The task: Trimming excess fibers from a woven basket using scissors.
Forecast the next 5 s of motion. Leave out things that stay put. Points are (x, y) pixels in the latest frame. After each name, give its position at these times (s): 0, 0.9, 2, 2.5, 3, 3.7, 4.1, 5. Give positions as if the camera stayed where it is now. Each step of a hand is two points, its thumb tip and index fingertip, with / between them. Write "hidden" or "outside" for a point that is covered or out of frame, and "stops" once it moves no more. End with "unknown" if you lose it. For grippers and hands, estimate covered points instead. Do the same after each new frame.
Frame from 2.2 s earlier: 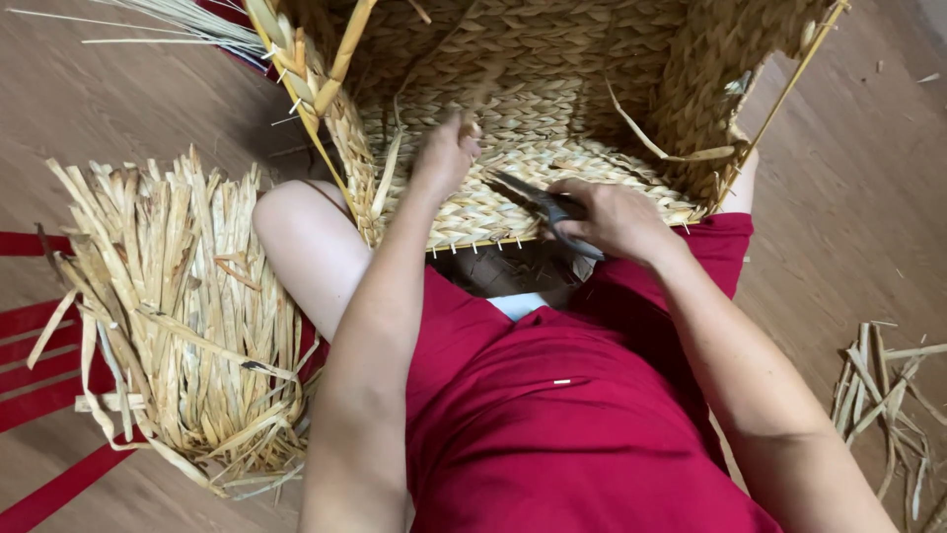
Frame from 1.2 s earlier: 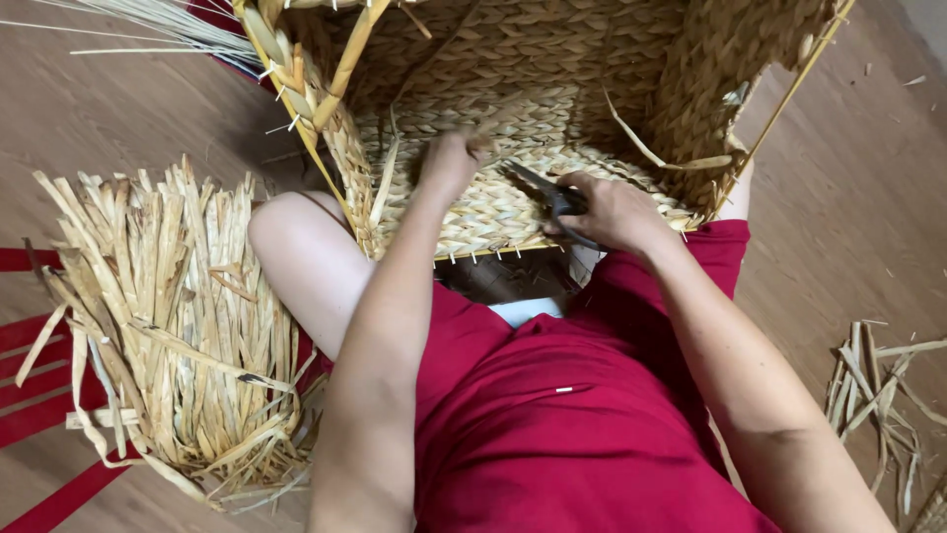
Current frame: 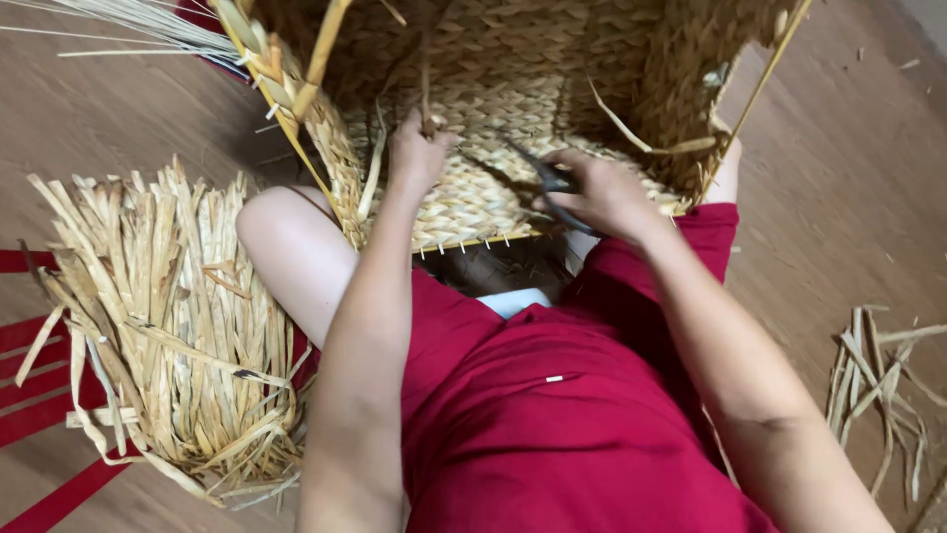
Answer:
dark metal scissors: (547, 179) (579, 269) (658, 233) (617, 224) (617, 195) (618, 192) (578, 184) (729, 224)
thin brown fiber trimmings: (426, 96) (487, 174) (603, 169) (564, 152) (572, 134) (574, 133) (563, 118) hidden
left hand: (449, 129)/(441, 122) (515, 175)/(514, 179) (565, 179)/(576, 175) (559, 169)/(562, 166) (552, 162)/(539, 150) (557, 159)/(549, 152) (549, 145)/(535, 134) (521, 202)/(522, 203)
right hand: (538, 203)/(549, 161) (586, 293)/(579, 245) (648, 278)/(668, 221) (626, 253)/(624, 209) (614, 236)/(631, 178) (606, 230)/(630, 177) (579, 209)/(584, 172) (708, 244)/(721, 206)

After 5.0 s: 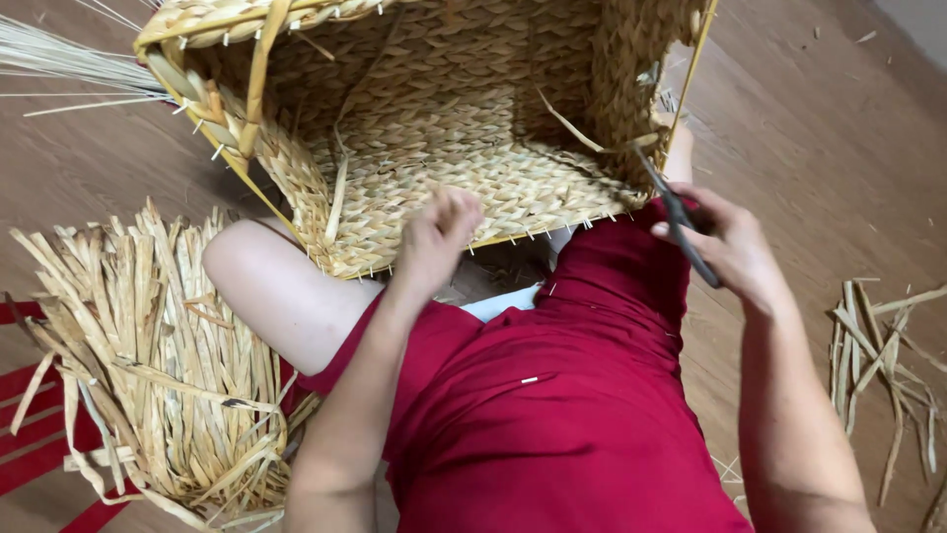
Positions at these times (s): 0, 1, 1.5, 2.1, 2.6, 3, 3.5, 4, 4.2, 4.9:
dark metal scissors: (675, 212) (617, 236) (623, 241) (698, 240) (678, 202) (709, 248) (691, 247) (681, 238) (685, 253) (676, 217)
long pale fiber strand: (598, 148) (598, 148) (598, 148) (600, 148) (627, 155) (601, 129) (604, 161) (603, 158) (574, 142) (598, 159)
left hand: (474, 210)/(476, 211) (565, 185)/(555, 184) (558, 184)/(550, 188) (595, 159)/(600, 129) (612, 169)/(599, 170) (609, 156)/(600, 154) (631, 175)/(621, 176) (630, 174)/(619, 175) (602, 152)/(596, 161) (630, 171)/(620, 173)
right hand: (656, 232)/(667, 195) (621, 275)/(628, 222) (623, 274)/(631, 222) (683, 269)/(682, 224) (691, 210)/(666, 210) (729, 272)/(697, 245) (709, 262)/(672, 247) (687, 248)/(663, 235) (687, 270)/(671, 248) (683, 232)/(662, 210)

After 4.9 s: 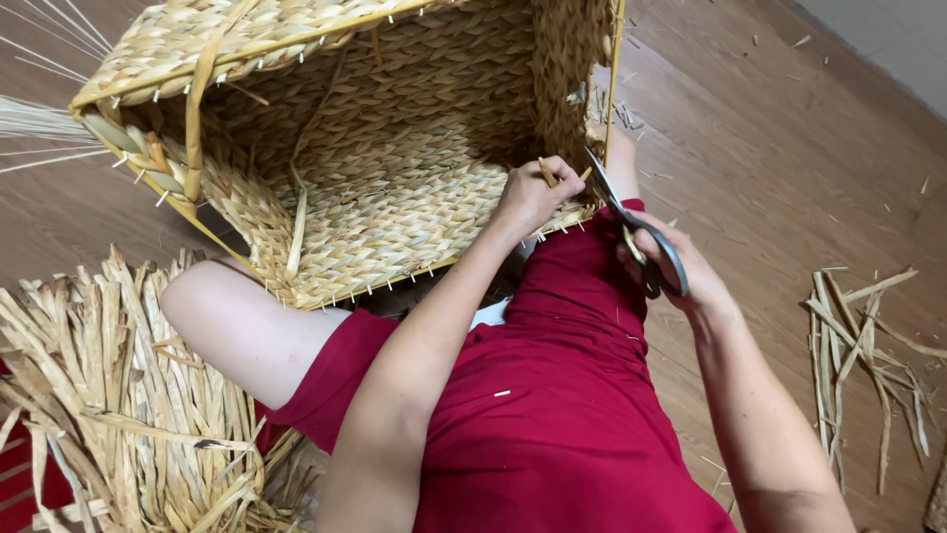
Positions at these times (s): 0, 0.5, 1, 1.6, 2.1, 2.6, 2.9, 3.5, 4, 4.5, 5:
dark metal scissors: (627, 221) (641, 263) (625, 240) (629, 225) (613, 222) (592, 215) (622, 237) (601, 226) (588, 228) (564, 211) (559, 205)
long pale fiber strand: (547, 173) (506, 171) (567, 193) (553, 167) (560, 191) (549, 175) (560, 180) (551, 185) (512, 153) (547, 143) (546, 146)
left hand: (580, 181)/(572, 184) (563, 210)/(560, 201) (558, 193)/(558, 189) (544, 174)/(541, 172) (548, 187)/(550, 187) (548, 167)/(549, 177) (576, 191)/(565, 190) (567, 188)/(560, 185) (524, 173)/(519, 161) (532, 172)/(525, 169) (532, 173)/(528, 168)
right hand: (634, 235)/(616, 215) (634, 301)/(645, 250) (631, 282)/(638, 226) (658, 257)/(640, 209) (619, 271)/(621, 207) (619, 233)/(614, 212) (632, 283)/(637, 227) (605, 261)/(611, 214) (598, 275)/(606, 211) (564, 236)/(579, 195) (558, 228)/(577, 207)

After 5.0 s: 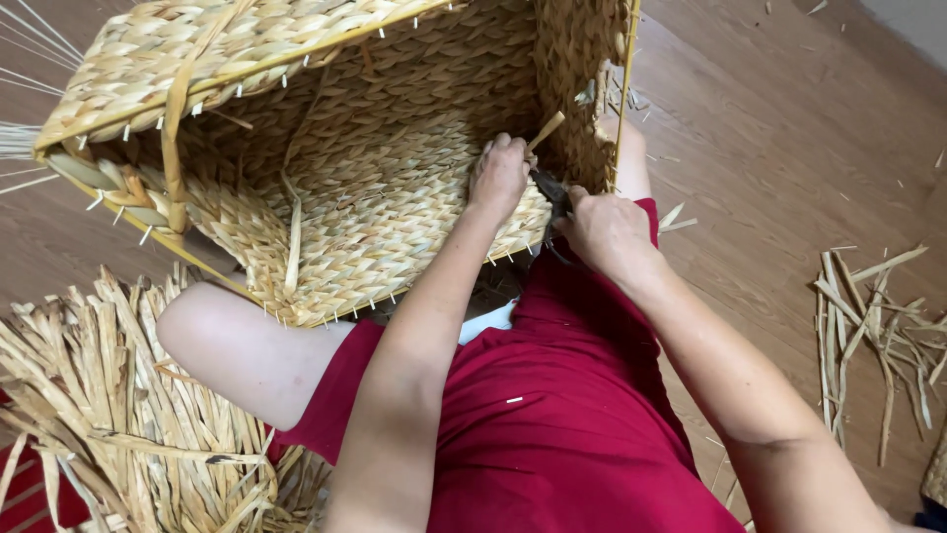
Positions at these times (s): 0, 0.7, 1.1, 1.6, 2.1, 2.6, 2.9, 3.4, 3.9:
woven rectangular basket: (360, 148) (360, 148) (360, 148) (383, 132) (378, 123) (375, 145) (387, 132) (374, 146) (407, 143)
dark metal scissors: (559, 198) (577, 230) (583, 234) (682, 116) (611, 123) (469, 251) (460, 256) (452, 224) (496, 216)
long pale fiber strand: (545, 132) (523, 139) (395, 173) hidden hidden hidden hidden hidden hidden
left hand: (530, 161)/(525, 156) (508, 166)/(500, 157) (453, 190)/(456, 205) (349, 263)/(348, 254) (241, 180)/(214, 158) (2, 113)/outside outside (49, 101)/(38, 105) unknown
right hand: (559, 223)/(578, 200) (580, 273)/(597, 220) (589, 272)/(601, 225) (654, 139)/(682, 103) (587, 153)/(610, 114) (465, 274)/(458, 239) (459, 274)/(451, 254) (478, 259)/(470, 211) (505, 249)/(502, 207)

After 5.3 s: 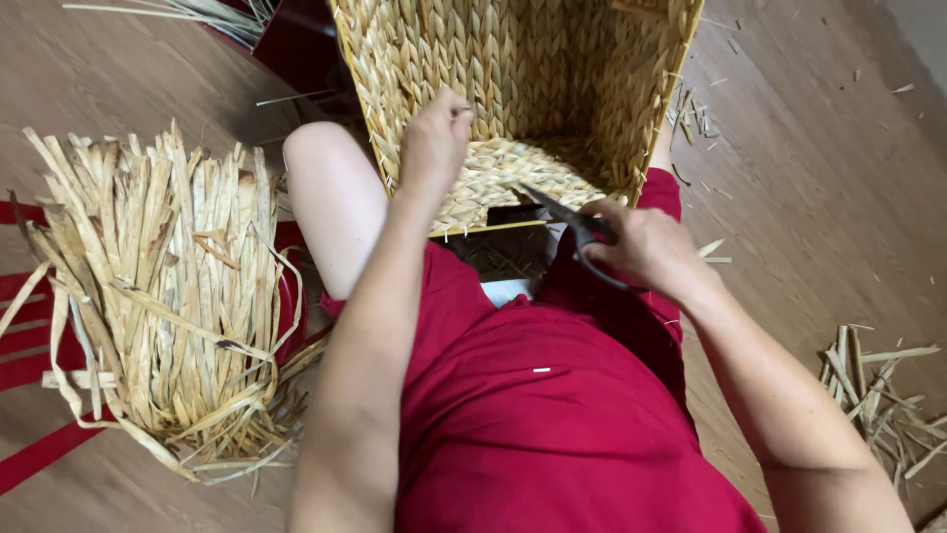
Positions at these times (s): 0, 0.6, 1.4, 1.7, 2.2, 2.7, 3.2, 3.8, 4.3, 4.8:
dark metal scissors: (577, 222) (522, 216) (547, 196) (539, 194) (504, 177) (503, 181) (483, 176) (474, 181) (589, 206) (570, 205)
left hand: (479, 118)/(480, 128) (449, 161)/(450, 159) (455, 143)/(456, 145) (458, 143)/(456, 144) (442, 133)/(445, 127) (438, 115)/(438, 113) (436, 130)/(435, 127) (434, 114)/(434, 111) (450, 122)/(449, 117) (442, 113)/(439, 102)
right hand: (586, 253)/(591, 208) (524, 257)/(533, 199) (546, 228)/(560, 179) (531, 227)/(549, 177) (500, 209)/(519, 165) (506, 201)/(509, 173) (482, 206)/(492, 163) (485, 198)/(480, 168) (586, 229)/(593, 194) (570, 233)/(581, 186)

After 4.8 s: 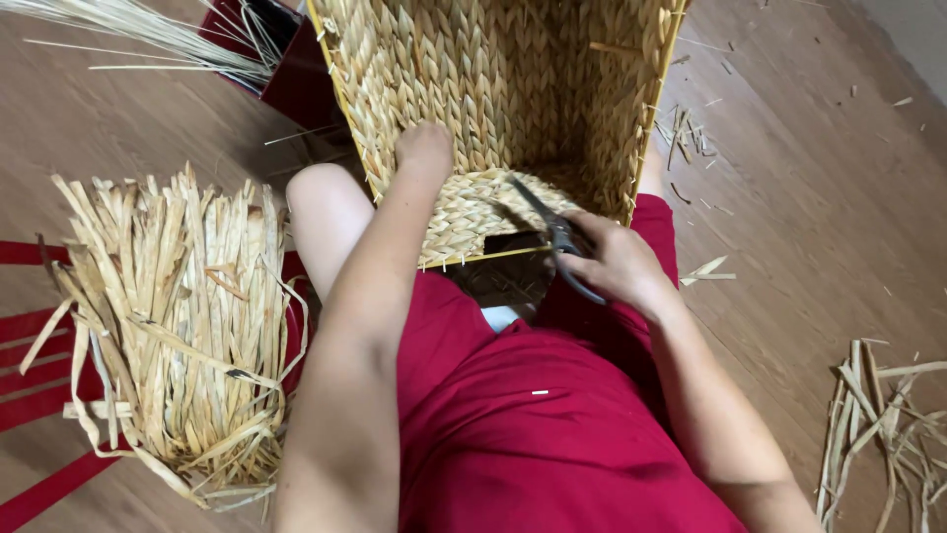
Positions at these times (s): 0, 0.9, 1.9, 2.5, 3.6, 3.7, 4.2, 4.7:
dark metal scissors: (558, 228) (489, 205) (514, 192) (618, 263) (579, 224) (577, 223) (656, 279) (658, 278)
left hand: (436, 143)/(433, 133) (440, 156)/(435, 146) (448, 140)/(445, 142) (536, 177)/(537, 174) (559, 182)/(555, 180) (559, 180)/(555, 179) (567, 193)/(571, 187) (473, 161)/(474, 152)
right hand: (558, 255)/(567, 210) (489, 225)/(499, 196) (508, 211)/(517, 175) (626, 298)/(638, 245) (576, 252)/(597, 218) (574, 247)/(596, 223) (660, 315)/(667, 265) (661, 311)/(669, 268)

